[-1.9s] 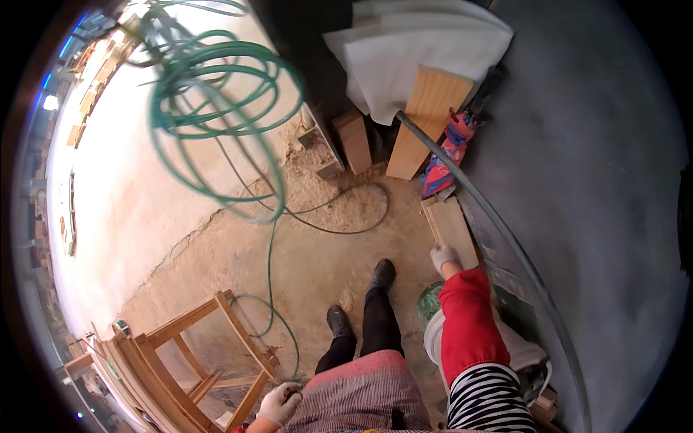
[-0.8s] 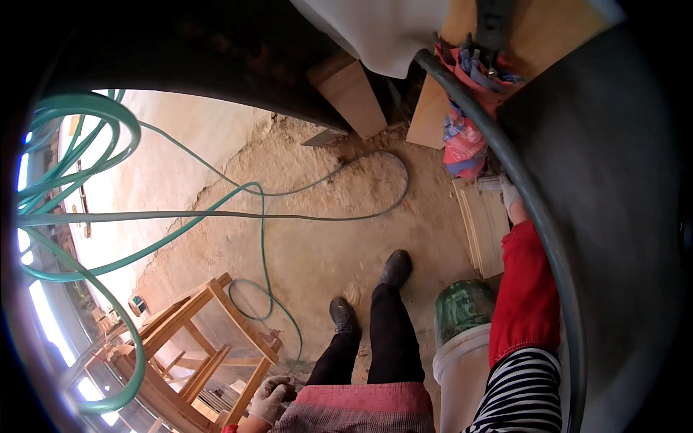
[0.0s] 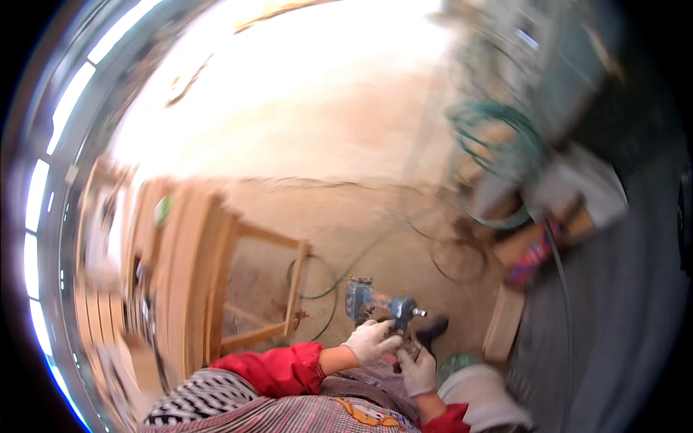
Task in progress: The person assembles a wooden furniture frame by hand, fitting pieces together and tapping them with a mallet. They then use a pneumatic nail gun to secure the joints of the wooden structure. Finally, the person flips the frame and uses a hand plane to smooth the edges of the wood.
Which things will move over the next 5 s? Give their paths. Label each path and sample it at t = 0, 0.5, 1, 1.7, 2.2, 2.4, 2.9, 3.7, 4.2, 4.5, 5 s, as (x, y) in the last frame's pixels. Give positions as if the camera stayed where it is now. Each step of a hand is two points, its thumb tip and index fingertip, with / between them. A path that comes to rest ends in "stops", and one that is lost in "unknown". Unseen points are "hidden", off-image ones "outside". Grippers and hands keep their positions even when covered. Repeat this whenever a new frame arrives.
blue pneumatic nail gun: (376, 304) (240, 365) (173, 346) (158, 326) (158, 328) (158, 327) (155, 326) (161, 321) (166, 279) stops
left hand: (398, 340)/(392, 328) (293, 395)/(290, 375) (204, 369)/(205, 364) (183, 345)/(183, 344) (203, 379)/(195, 372) (206, 383)/(200, 375) (194, 369)/(179, 351) (199, 364)/(188, 351) (164, 334)/(152, 324) (161, 310)/(168, 310) (171, 305)/(178, 307)
right hand: (401, 350)/(398, 350) (308, 382)/(309, 373) (221, 365)/(234, 354) (202, 355)/(186, 345) (198, 351)/(189, 347) (200, 352)/(188, 347) (198, 350)/(190, 346) (183, 329)/(187, 311) (183, 284)/(190, 274) (189, 278)/(193, 266) (202, 318)/(203, 309)

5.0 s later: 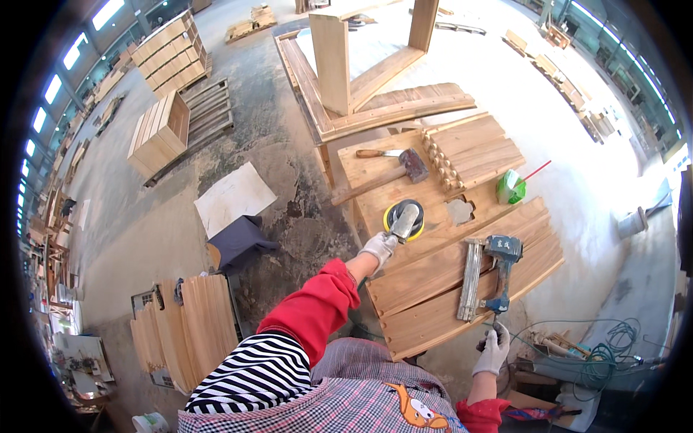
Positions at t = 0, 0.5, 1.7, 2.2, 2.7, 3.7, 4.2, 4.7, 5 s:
yellow and black orbital sander: (404, 220) (405, 220) (402, 252) (402, 251) (405, 247) (412, 214) stops
green air hose with metal coupler: (361, 288) (361, 288) (407, 343) (406, 339) (415, 341) (502, 388) (508, 388) (482, 347) (458, 365)
left hand: (396, 237)/(393, 243) (394, 232)/(393, 241) (392, 258)/(416, 237) (393, 259)/(411, 242) (399, 247)/(416, 227) (398, 211)/(419, 206) (467, 287)/(482, 284) (378, 387)/(390, 383) (462, 319)/(479, 316)
right hand: (492, 332)/(496, 324) (489, 331)/(492, 322) (403, 271)/(410, 269) (404, 268)/(411, 267) (431, 299)/(435, 290) (525, 342)/(528, 330) (525, 349)/(532, 326) (478, 360)/(485, 337) (485, 346)/(490, 335)

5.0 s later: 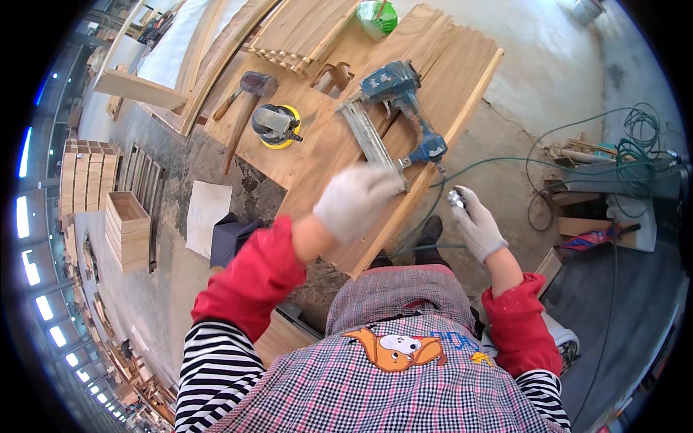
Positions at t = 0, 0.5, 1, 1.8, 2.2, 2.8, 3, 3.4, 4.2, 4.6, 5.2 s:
blue pneumatic nail gun: (401, 108) (389, 124) (384, 174) (390, 172) (384, 167) (348, 195) (308, 268) (224, 360) (161, 248) (142, 176) (152, 148)
green air hose with metal coupler: (435, 247) (436, 242) (450, 190) (445, 195) (476, 226) (439, 288) (399, 326) hidden hidden hidden hidden
left hand: (381, 200)/(400, 185) (415, 136)/(422, 134) (409, 185)/(435, 160) (414, 184)/(433, 165) (410, 186)/(435, 161) (330, 217)/(281, 184) (298, 284)/(258, 238) (226, 373)/(196, 358) (161, 269)/(136, 247) (119, 183)/(120, 157) (109, 87)/(114, 65)
right hand: (454, 209)/(455, 191) (453, 193)/(453, 178) (449, 201)/(452, 179) (441, 200)/(447, 194) (435, 192)/(429, 188) (423, 240)/(428, 226) (381, 305)/(388, 284) (271, 385)/(247, 350) (178, 268)/(171, 254) (144, 198)/(146, 182) (152, 168)/(162, 146)

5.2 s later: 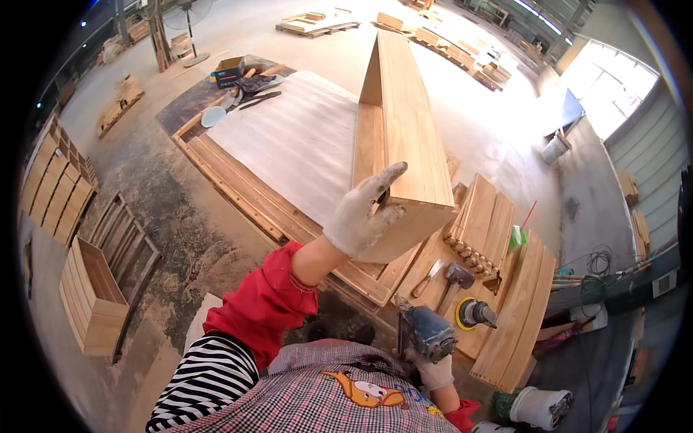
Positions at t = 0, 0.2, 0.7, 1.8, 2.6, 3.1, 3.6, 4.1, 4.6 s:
blue pneumatic nail gun: (427, 331) (425, 325) (465, 290) (466, 259) (462, 260) (461, 260) (464, 238) (469, 242) (539, 216)
green air hose with metal coupler: hidden hidden hidden (431, 333) (426, 337) (435, 333) (443, 326) (428, 329) (466, 323)
left hand: (401, 211)/(396, 167) (401, 213)/(397, 168) (403, 209)/(394, 166) (409, 217)/(389, 166) (388, 212)/(372, 183) (384, 209)/(368, 188) (381, 208)/(366, 186) (387, 214)/(372, 192) (400, 208)/(384, 162)
right hand: (410, 352)/(423, 328) (406, 346)/(416, 325) (445, 305)/(457, 288) (442, 275)/(452, 261) (441, 279)/(450, 260) (438, 276)/(446, 262) (445, 249)/(448, 235) (451, 260)/(457, 243) (527, 245)/(529, 234)

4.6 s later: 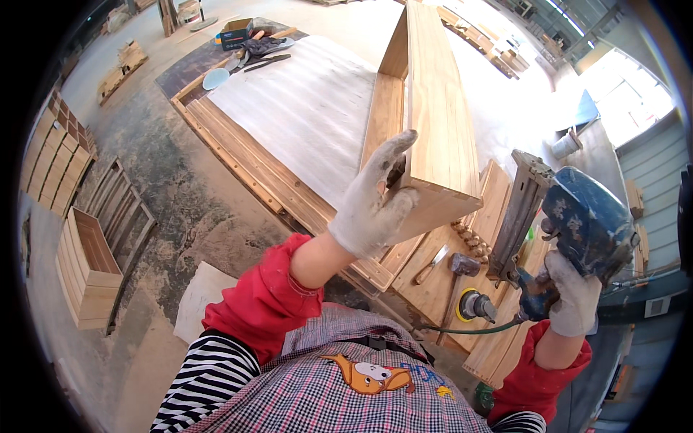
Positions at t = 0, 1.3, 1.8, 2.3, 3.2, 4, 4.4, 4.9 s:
blue pneumatic nail gun: (568, 227) (556, 249) (553, 243) (554, 234) (517, 164) (515, 151) (533, 152) (533, 153)
green air hose with metal coupler: (476, 331) (481, 360) (490, 359) (485, 373) (486, 375) (489, 364) (495, 356) (503, 346)
left hand: (422, 196)/(406, 140) (429, 196)/(453, 158) (447, 195)/(454, 173) (442, 189)/(458, 174) (446, 138)/(465, 128) (448, 134)/(458, 128) (431, 195)/(428, 132) (433, 200)/(433, 150)
right hand: (553, 257)/(554, 244) (536, 295)/(546, 270) (541, 288)/(550, 257) (548, 281)/(552, 249) (520, 232)/(522, 186) (523, 212)/(527, 182) (547, 209)/(537, 187) (536, 203)/(538, 183)

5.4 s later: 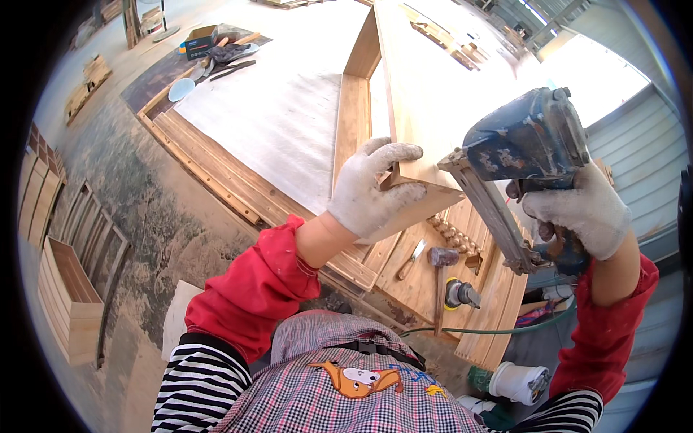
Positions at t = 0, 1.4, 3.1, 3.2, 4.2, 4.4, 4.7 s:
blue pneumatic nail gun: (522, 157) (504, 157) (499, 145) (499, 145) stops
green air hose with metal coupler: (507, 331) (490, 351) (495, 340) (496, 339) (503, 331) stops
left hand: (419, 195)/(414, 152) (398, 187)/(408, 162) (405, 113)/(420, 122) (405, 113)/(420, 122) (400, 110)/(418, 122) stops
right hand: (526, 202)/(524, 184) (512, 216)/(507, 177) (519, 202)/(511, 184) stops

